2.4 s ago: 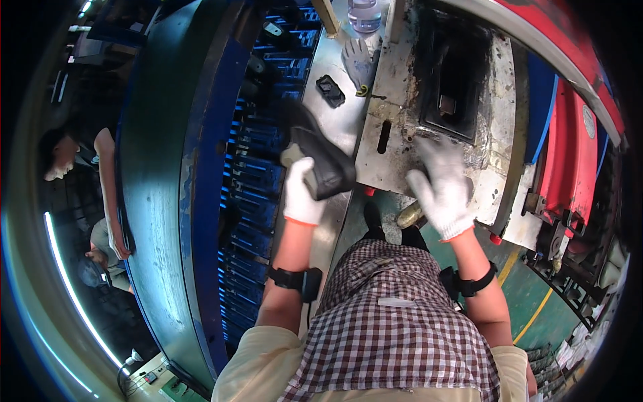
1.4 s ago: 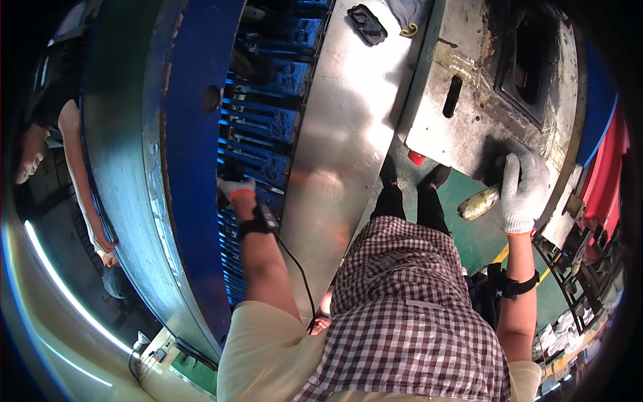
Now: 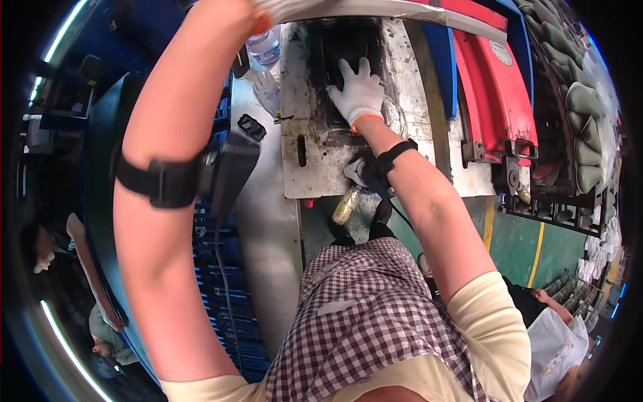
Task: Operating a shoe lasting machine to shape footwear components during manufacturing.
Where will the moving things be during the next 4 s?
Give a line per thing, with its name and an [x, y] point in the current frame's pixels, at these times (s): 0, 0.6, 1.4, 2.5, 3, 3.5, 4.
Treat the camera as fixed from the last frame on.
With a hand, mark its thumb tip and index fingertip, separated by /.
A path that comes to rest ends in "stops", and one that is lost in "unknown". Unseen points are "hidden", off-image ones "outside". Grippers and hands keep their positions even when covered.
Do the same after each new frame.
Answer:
red press lid with grey round label: [347, 6] [358, 63] [358, 68] [367, 63] stops
left hand: outside [406, 113]/[382, 107] [388, 125]/[378, 120] [482, 167]/[493, 157] [505, 164]/[523, 156] [371, 148]/[366, 136] [390, 146]/[370, 136]
right hand: [333, 90]/[345, 62] [385, 210]/[380, 207] [462, 182]/[457, 177] [518, 178]/[513, 183] [518, 182]/[517, 182] [516, 173]/[514, 175] [517, 172]/[513, 176]

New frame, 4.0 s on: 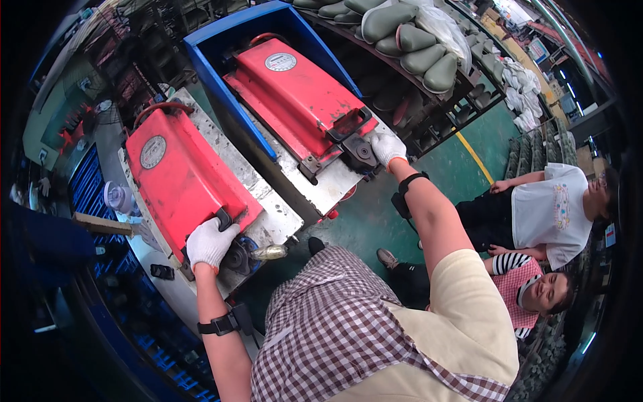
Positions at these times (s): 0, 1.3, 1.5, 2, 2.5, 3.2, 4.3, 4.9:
red press lid with white round label: [296, 98] [296, 98] [296, 98] [303, 93] [336, 50] [266, 43] stops
cam lock lever with brass handle: [380, 149] [380, 150] [379, 151] [367, 180] stops
black shoe on green last: hidden hidden hidden hidden hidden [248, 176] [147, 340] [152, 341]
left hand: [237, 227]/[224, 229] [242, 210]/[226, 207] [313, 175]/[310, 150] [343, 151]/[355, 129] [340, 65]/[347, 48] [237, 217]/[216, 192] [162, 344]/[164, 354] outside
right hand: [374, 136]/[377, 140] [372, 136]/[376, 142] [373, 137]/[375, 142] [364, 179]/[376, 178] [314, 133]/[319, 108] [286, 173]/[265, 173] [260, 255]/[239, 249] [257, 255]/[234, 249]

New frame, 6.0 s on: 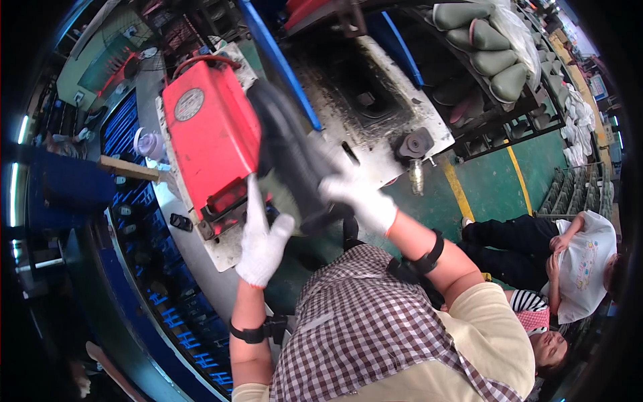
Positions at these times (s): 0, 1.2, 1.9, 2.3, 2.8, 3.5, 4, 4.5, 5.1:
red press lid with white round label: [327, 12] hidden [411, 28] [363, 67] [358, 72] stops
cam lock lever with brass handle: [416, 177] [416, 177] [416, 177] [413, 178] [439, 151] stops
black shoe on green last: [289, 161] [353, 77] [373, 99] hidden hidden hidden hidden hidden hidden
right hand: [322, 195]/[319, 146] [359, 94]/[356, 66] [399, 96]/[407, 75] [424, 179]/[410, 184] [449, 150]/[448, 144] [285, 155]/[283, 153] [282, 229]/[283, 209] [282, 230]/[283, 213] [278, 233]/[282, 218]

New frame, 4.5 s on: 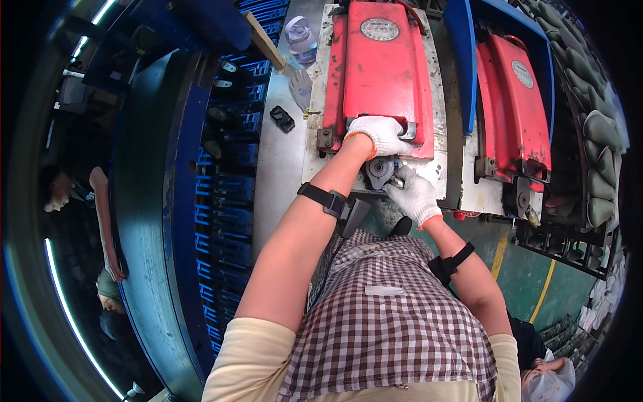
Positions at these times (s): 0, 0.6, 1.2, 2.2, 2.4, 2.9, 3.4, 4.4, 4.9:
red press lid with grey round label: [382, 75] [382, 75] [382, 75] [382, 75] [382, 75] [382, 75] [382, 75] [412, 48] [380, 6]
cam lock lever with brass handle: [400, 183] [398, 186] [400, 185] [398, 185] [402, 187] [403, 182] [396, 188] [356, 198] [356, 198]
black shoe on green last: hidden hidden hidden hidden hidden hidden hidden [378, 98] [373, 81]
left hand: [409, 152]/[393, 142] [411, 152]/[387, 144] [413, 152]/[387, 144] [409, 152]/[389, 141] [413, 150]/[394, 141] [416, 150]/[393, 139] [415, 147]/[391, 140] [398, 32]/outside [310, 121]/[302, 98]
right hand: [388, 187]/[396, 175] [384, 188]/[392, 178] [384, 186]/[390, 176] [382, 185]/[391, 175] [384, 186]/[387, 176] [389, 185]/[394, 174] [379, 182]/[381, 188] [391, 119]/[403, 111] [379, 93]/[398, 86]

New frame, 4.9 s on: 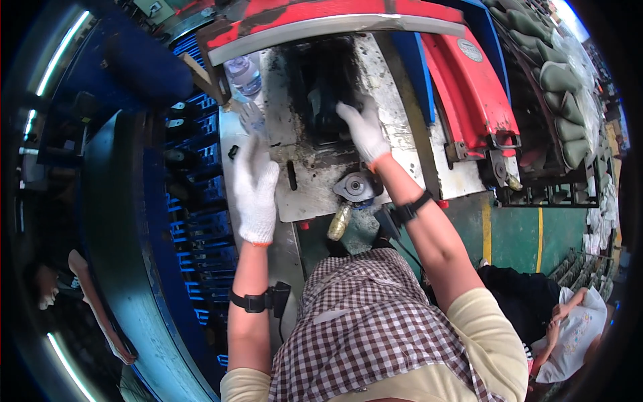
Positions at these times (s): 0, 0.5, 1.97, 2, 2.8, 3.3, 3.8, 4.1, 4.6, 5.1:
red press lid with grey round label: [332, 18] [332, 18] [332, 18] [332, 18] [332, 18] [332, 18] [347, 67] [342, 87] [335, 90] [329, 86]
cam lock lever with brass handle: [340, 221] [340, 221] [340, 221] [340, 221] [340, 221] [340, 221] [340, 221] [341, 221] [391, 204] [414, 200]
black shoe on green last: [327, 98] [239, 224] [184, 207] stops
black shoe on green last: hidden hidden [216, 324] [217, 324] [321, 128] [329, 82] [341, 119] hidden hidden hidden
left hand: [275, 160]/[260, 137] [228, 230]/[231, 221] [204, 326]/[209, 320] [205, 326]/[210, 320] [261, 184]/[253, 160] outside [373, 33]/[351, 29] [374, 145]/[357, 139] [369, 160]/[350, 154] [422, 145]/[421, 133]
right hand: [336, 110]/[351, 96] [338, 185]/[341, 163] [354, 176]/[355, 170] [351, 177]/[353, 171] [327, 148]/[340, 107] [317, 120]/[325, 90] [388, 191]/[380, 196] [352, 219]/[336, 224] [378, 204]/[376, 213] [513, 168]/[511, 170]

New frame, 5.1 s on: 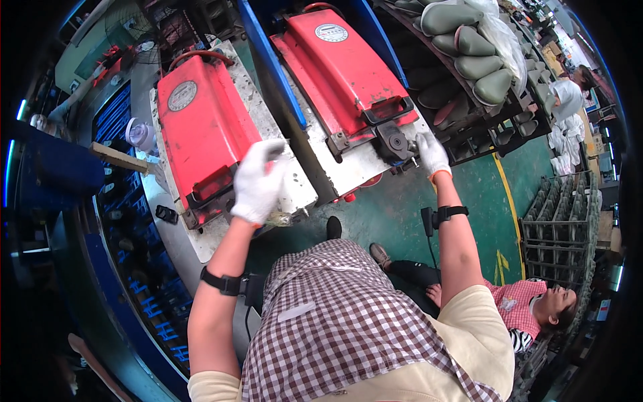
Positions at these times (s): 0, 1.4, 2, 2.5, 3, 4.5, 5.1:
cam lock lever with brass handle: [279, 218] [279, 218] [279, 218] [279, 218] [279, 218] [279, 218] [267, 211]
cam lock lever with brass handle: [420, 149] [396, 175] stops
black shoe on green last: hidden [348, 92] [171, 289] [151, 296] [143, 295] hidden hidden
left hand: [280, 159]/[277, 146] [256, 82]/[235, 73] [181, 298]/[180, 282] [157, 298]/[153, 309] [190, 258]/[172, 250] [250, 182]/[239, 182] [251, 183]/[240, 183]
right hand: [421, 132]/[423, 134] [366, 114]/[349, 110] [244, 228]/[226, 213] [268, 213]/[249, 205] [259, 212]/[258, 203] [128, 376]/[118, 367] [252, 226]/[263, 201]

